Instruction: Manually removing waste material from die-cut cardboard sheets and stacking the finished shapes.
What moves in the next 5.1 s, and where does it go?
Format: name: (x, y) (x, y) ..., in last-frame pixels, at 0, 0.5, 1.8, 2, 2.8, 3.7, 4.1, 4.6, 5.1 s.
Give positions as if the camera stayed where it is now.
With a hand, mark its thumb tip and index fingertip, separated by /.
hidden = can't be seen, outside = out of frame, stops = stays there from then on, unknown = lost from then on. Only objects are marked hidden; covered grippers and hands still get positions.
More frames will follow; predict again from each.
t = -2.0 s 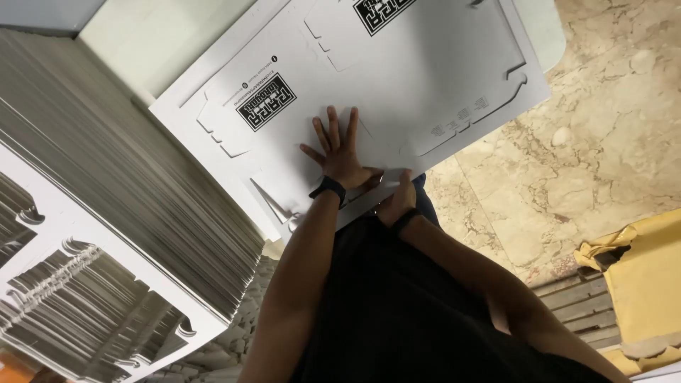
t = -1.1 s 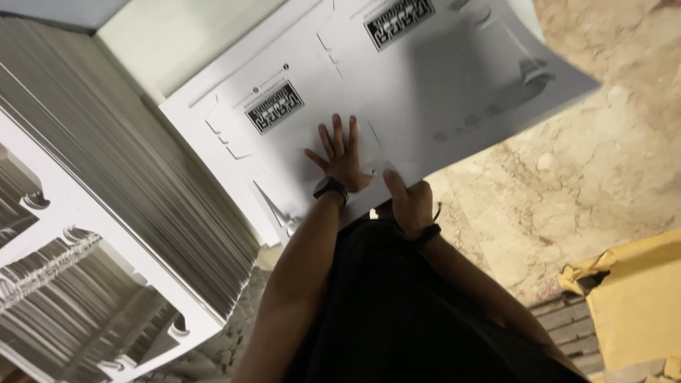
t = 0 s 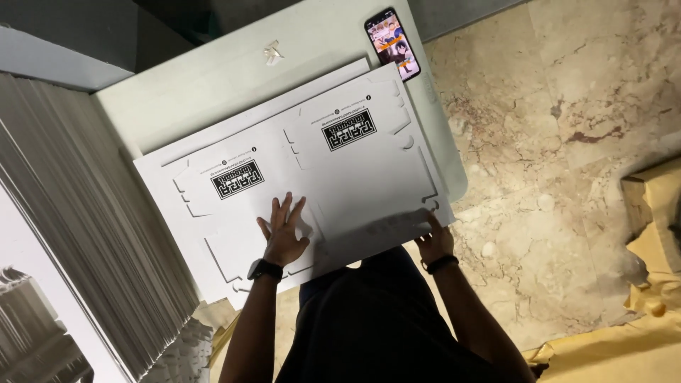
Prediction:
white die-cut cardboard sheets: (309, 186) (313, 188) (316, 195) (317, 199) (308, 196) (298, 205) (302, 204) (304, 214) (301, 212)
left hand: (305, 240)/(304, 200) (311, 219)/(280, 177) (315, 222)/(285, 180) (305, 213)/(285, 181) (300, 197)/(242, 177) (287, 183)/(236, 183) (291, 178)/(234, 182) (295, 178)/(233, 180) (295, 199)/(249, 177)
right hand: (430, 212)/(430, 211) (426, 226)/(423, 223) (435, 188)/(441, 184) (423, 180)/(427, 180) (372, 201)/(389, 212) (379, 231)/(390, 227) (373, 224)/(394, 230) (380, 274)/(380, 253) (376, 256)/(401, 265)

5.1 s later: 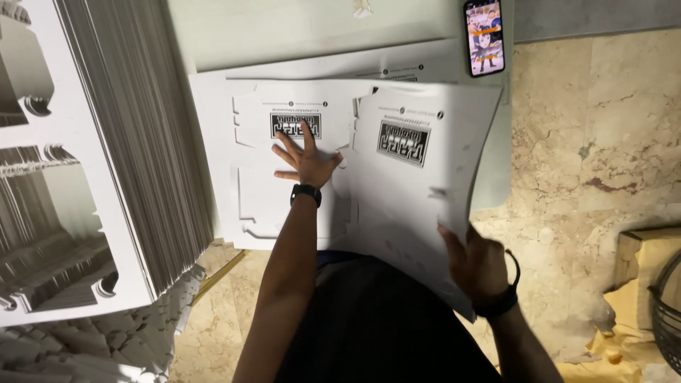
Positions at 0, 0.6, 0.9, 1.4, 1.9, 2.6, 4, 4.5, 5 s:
white printed cardboard box blanks: (296, 162) (297, 158) (292, 160) (296, 159) (305, 174) (294, 173) (298, 177) stops
left hand: (341, 158)/(301, 123) (351, 178)/(315, 128) (331, 181)/(314, 131) (241, 164)/(219, 162) (254, 172)/(248, 169) (245, 178)/(246, 181) (269, 191)/(242, 187) (244, 193)/(232, 173) (246, 193)/(246, 157)
right hand: (434, 229)/(453, 244) (436, 202)/(449, 215) (435, 248)/(444, 235) (468, 177)/(484, 169) (421, 148)/(414, 153) (244, 179)/(258, 191) (266, 206)/(267, 208) (286, 190)/(288, 185) (290, 197)/(284, 158)

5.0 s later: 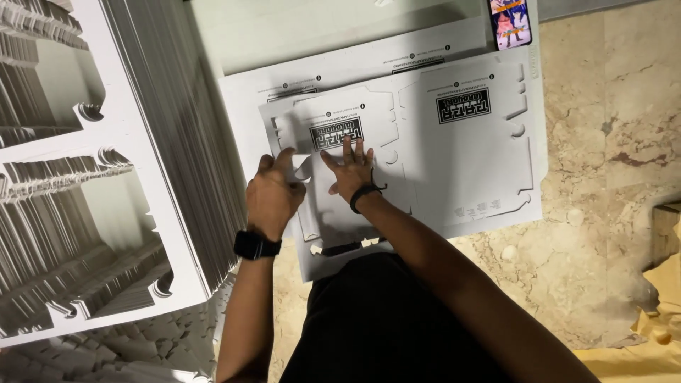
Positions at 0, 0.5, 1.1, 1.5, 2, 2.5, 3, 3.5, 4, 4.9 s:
white die-cut cardboard sheets: (404, 160) (405, 156) (407, 157) (406, 154) (403, 151) (407, 147) (402, 150) (407, 156) (415, 158) (442, 170)
left hand: (294, 187)/(293, 151) (293, 191)/(292, 163) (297, 197)/(297, 167) (296, 196)/(296, 168) (299, 196)/(296, 169) (295, 197)/(293, 167) (292, 196)/(281, 156) (352, 197)/(333, 175) (396, 175)/(378, 129) (404, 169)/(380, 128)
right hand: (330, 192)/(322, 153) (345, 126)/(343, 119) (329, 110)/(328, 102) (334, 110)/(329, 100) (334, 103)/(325, 97) (352, 98)/(340, 83) (385, 105)/(389, 78) (471, 227)/(483, 245) (487, 214)/(480, 209) (501, 224)/(495, 223)

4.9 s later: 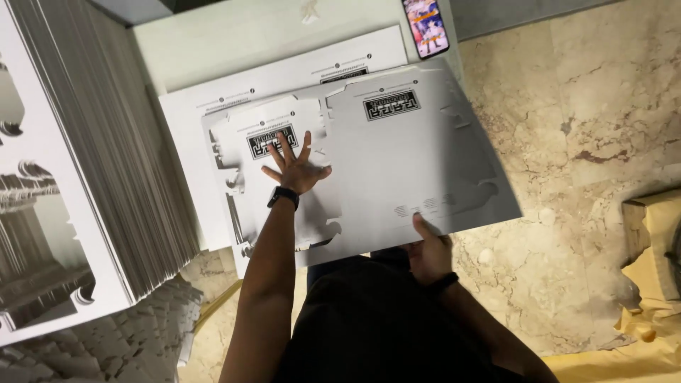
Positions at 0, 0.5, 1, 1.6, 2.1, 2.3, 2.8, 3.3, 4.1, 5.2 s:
white die-cut cardboard sheets: (346, 165) (340, 158) (338, 164) (349, 190) (352, 189) (351, 187) (302, 189) (321, 168) (349, 150) (310, 161)
white printed cardboard box blanks: (280, 176) (283, 178) (284, 177) (283, 178) (211, 248) outside outside hidden hidden hidden
left hand: (331, 170)/(307, 133) (257, 249)/(249, 257) (275, 247)/(271, 253) (284, 231)/(301, 235) (252, 280)/(259, 306) outside outside outside (357, 164)/(340, 164) (334, 186)/(323, 187)
right hand: (413, 214)/(412, 214) (406, 211)/(400, 214) (337, 275)/(324, 220) (368, 217)/(356, 206) (362, 223)/(350, 210) (328, 226)/(323, 212) (296, 232)/(294, 219) (295, 242)/(287, 218) (451, 173)/(467, 171) (331, 200)/(347, 203)

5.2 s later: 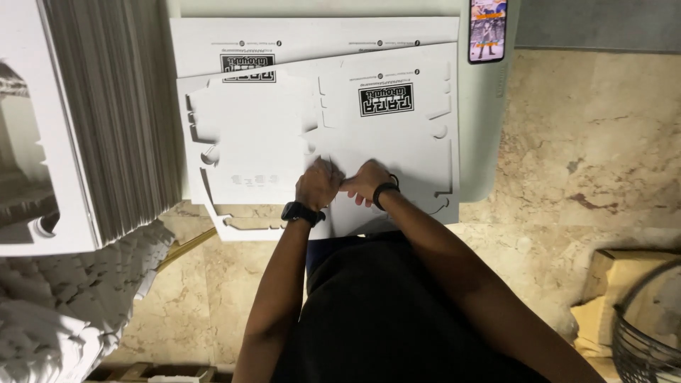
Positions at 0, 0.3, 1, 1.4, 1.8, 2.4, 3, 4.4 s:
left hand: (337, 172)/(325, 169) (335, 176)/(323, 175) (354, 209)/(325, 220) (350, 207)/(346, 218) (351, 211)/(326, 222) (347, 208)/(314, 215) (331, 207)/(305, 196) (335, 203)/(326, 198)
right hand: (332, 188)/(348, 195) (344, 189)/(346, 194) (341, 194)/(353, 205) (337, 215)/(355, 212) (335, 214)/(352, 212) (334, 212)/(353, 210) (327, 190)/(346, 207) (328, 185)/(343, 192)

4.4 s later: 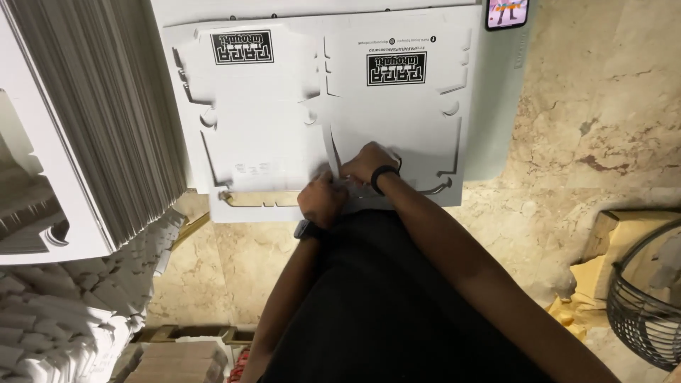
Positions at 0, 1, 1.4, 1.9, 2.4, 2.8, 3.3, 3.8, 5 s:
white die-cut cardboard sheets: (325, 119) (326, 108) (326, 109) (330, 110) stops
left hand: (344, 187)/(335, 181) (356, 175)/(331, 177) (332, 118)/(316, 123) (331, 119)/(323, 123) (338, 103)/(329, 109) (331, 108)/(322, 132) (333, 103)/(327, 117) (329, 108)/(326, 127) (325, 117)/(322, 126)
right hand: (337, 173)/(353, 179) (358, 179)/(367, 178) (349, 128)/(355, 143) (341, 130)/(353, 133) (348, 86)/(351, 101) (347, 92)/(351, 110) (341, 106)/(352, 123) (343, 107)/(354, 113) (344, 108)/(347, 119)

